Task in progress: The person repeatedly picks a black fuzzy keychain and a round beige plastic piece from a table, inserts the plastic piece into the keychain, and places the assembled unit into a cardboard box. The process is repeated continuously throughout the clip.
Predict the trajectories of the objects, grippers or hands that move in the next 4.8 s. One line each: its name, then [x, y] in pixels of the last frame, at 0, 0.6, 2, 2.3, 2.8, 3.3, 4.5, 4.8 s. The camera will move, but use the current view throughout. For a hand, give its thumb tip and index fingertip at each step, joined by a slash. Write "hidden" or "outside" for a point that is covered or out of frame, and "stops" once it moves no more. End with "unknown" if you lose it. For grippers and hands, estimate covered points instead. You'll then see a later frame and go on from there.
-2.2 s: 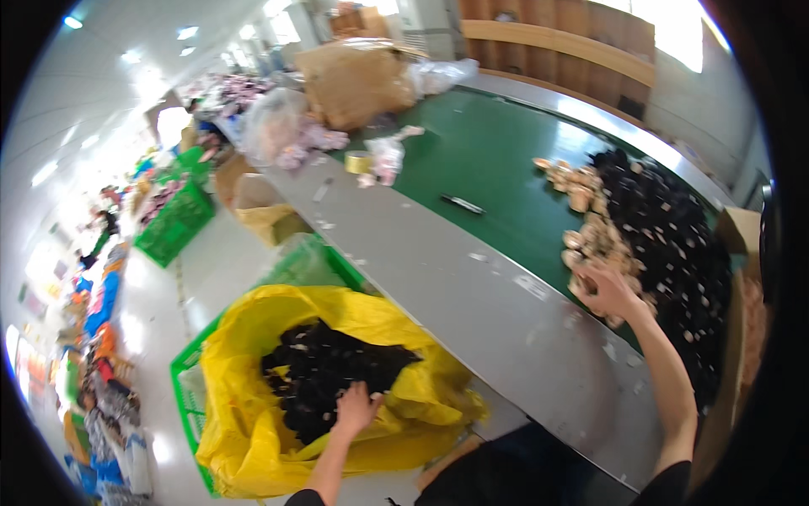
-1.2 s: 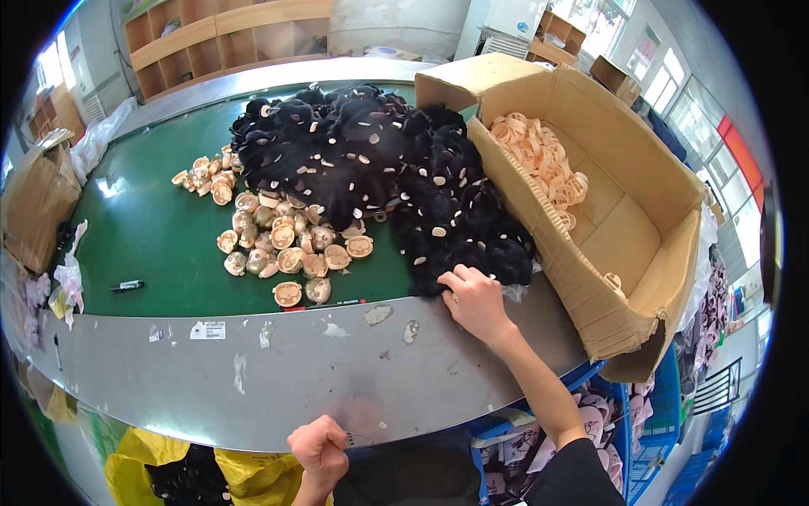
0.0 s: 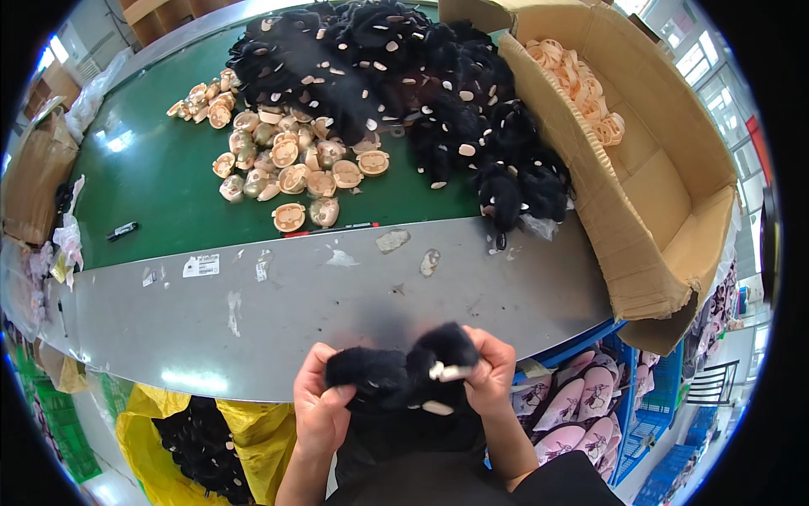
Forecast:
black fuzzy plush keychain: [394, 374] [374, 395] [373, 416] [374, 420] [378, 421] [375, 431] [352, 391] [357, 387]
round beige and gold plastic shell: [453, 372] hidden hidden hidden hidden hidden [447, 375] [427, 385]
left hand: [355, 385]/[341, 361] [385, 414]/[368, 390] [368, 433]/[379, 380] [357, 415]/[367, 378] [366, 428]/[373, 375] [371, 439]/[377, 389] [371, 393]/[345, 348] [377, 385]/[369, 364]
right hand: [469, 360]/[457, 359] [397, 376]/[398, 386] [373, 390]/[381, 381] [371, 389]/[373, 384] [364, 383]/[360, 381] [364, 399]/[359, 403] [443, 354]/[421, 345] [434, 370]/[403, 362]

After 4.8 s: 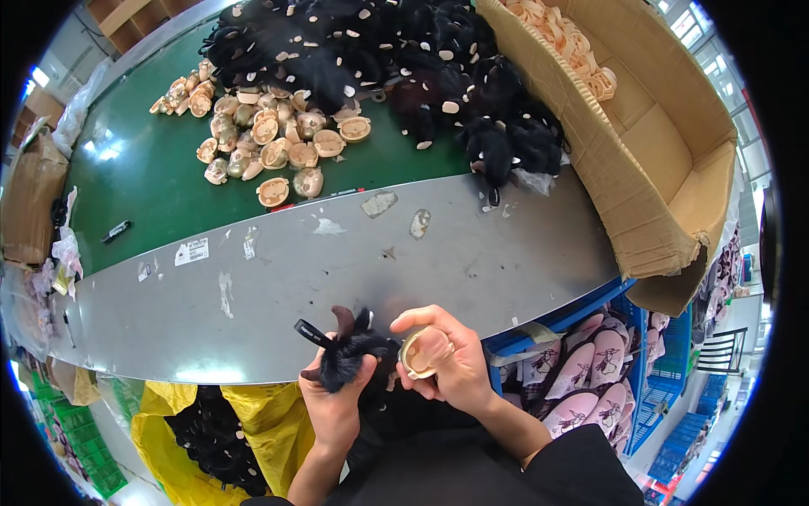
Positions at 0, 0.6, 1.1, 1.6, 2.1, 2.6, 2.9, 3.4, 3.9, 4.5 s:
black fuzzy plush keychain: [354, 361] [358, 359] [360, 364] [357, 371] [368, 394] [376, 413] [373, 392] [364, 366] [363, 365] [376, 375]
round beige and gold plastic shell: [423, 353] [413, 355] [398, 363] [390, 370] [393, 369] [392, 378] [402, 362] [401, 366] [401, 356] [411, 376]
left hand: [371, 356]/[362, 335] [374, 366]/[372, 344] [379, 369]/[374, 350] [365, 376]/[367, 357] [349, 397]/[370, 364] [372, 432]/[382, 380] [385, 408]/[387, 376] [373, 370]/[372, 356] [376, 371]/[359, 373] [393, 391]/[377, 376]
right hand: [429, 336]/[396, 330] [389, 363]/[392, 342] [375, 361]/[388, 331] [371, 381]/[381, 346] [394, 376]/[381, 350] [399, 383]/[374, 352] [405, 368]/[386, 341] [394, 383]/[391, 338] [381, 370]/[400, 328] [413, 391]/[400, 319]

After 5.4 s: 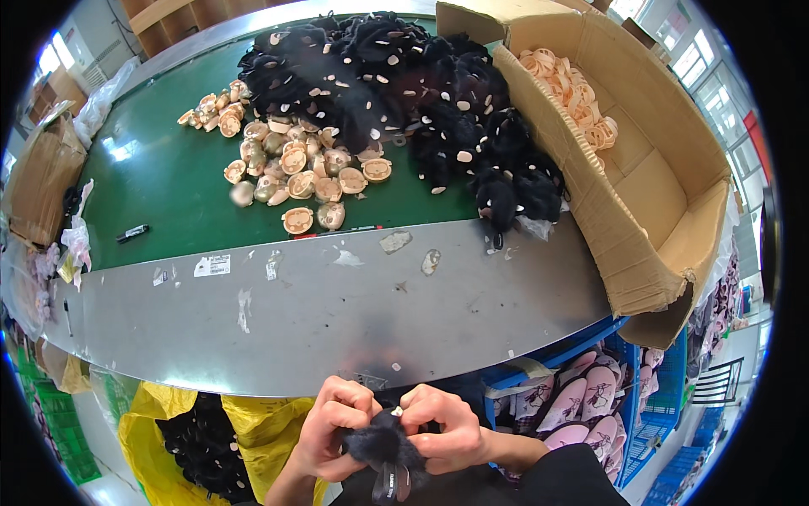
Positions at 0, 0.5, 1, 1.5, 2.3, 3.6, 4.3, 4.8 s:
black fuzzy plush keychain: [383, 443] [391, 431] [396, 408] [381, 424] [390, 401] [362, 354] [359, 358] [360, 365]
beige plastic ring: hidden hidden hidden hidden hidden hidden [575, 167] [564, 185]
left hand: [388, 451]/[365, 430] [388, 441]/[367, 439] [382, 403]/[370, 416] [371, 421]/[371, 390] [397, 426]/[382, 359] [350, 372]/[351, 349] [356, 376]/[344, 342] [359, 376]/[346, 345]
right hand: [399, 442]/[412, 444] [389, 435]/[397, 423] [393, 407]/[415, 407] [409, 415]/[399, 414] [404, 411]/[409, 394] [585, 177]/[581, 151] [570, 164]/[573, 160] [557, 128]/[534, 128]

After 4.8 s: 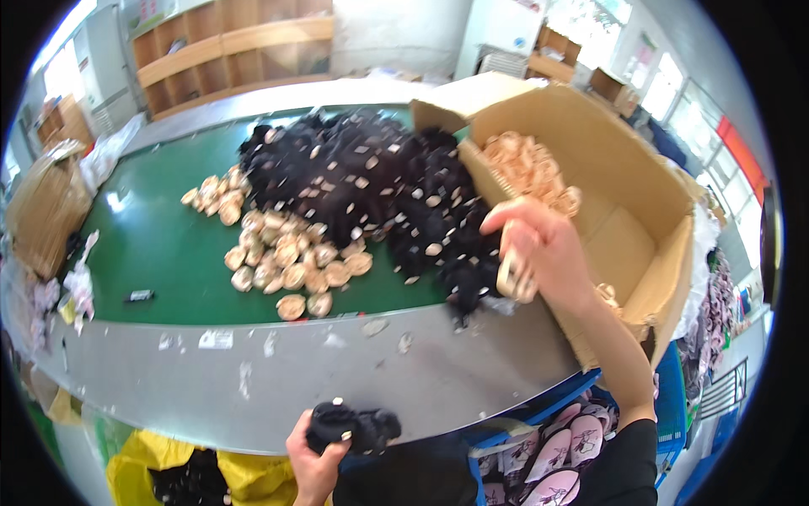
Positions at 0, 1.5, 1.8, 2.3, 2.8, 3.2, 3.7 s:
black fuzzy plush keychain: [349, 428] outside [266, 490] [312, 470] [287, 452] [288, 449] [311, 456]
beige plastic ring: [513, 275] outside [247, 494] [298, 485] [306, 445] [307, 451] [328, 439]
left hand: [348, 436]/[337, 410] outside/[247, 493] [291, 477]/[258, 463] [340, 466]/[283, 436] [310, 454]/[263, 423] [298, 436]/[268, 419] [332, 458]/[303, 429]
right hand: [505, 228]/[487, 229] outside/[212, 502] [214, 465]/[239, 468] [268, 451]/[297, 463] [302, 411]/[315, 426] [295, 440]/[298, 430] [317, 420]/[322, 428]

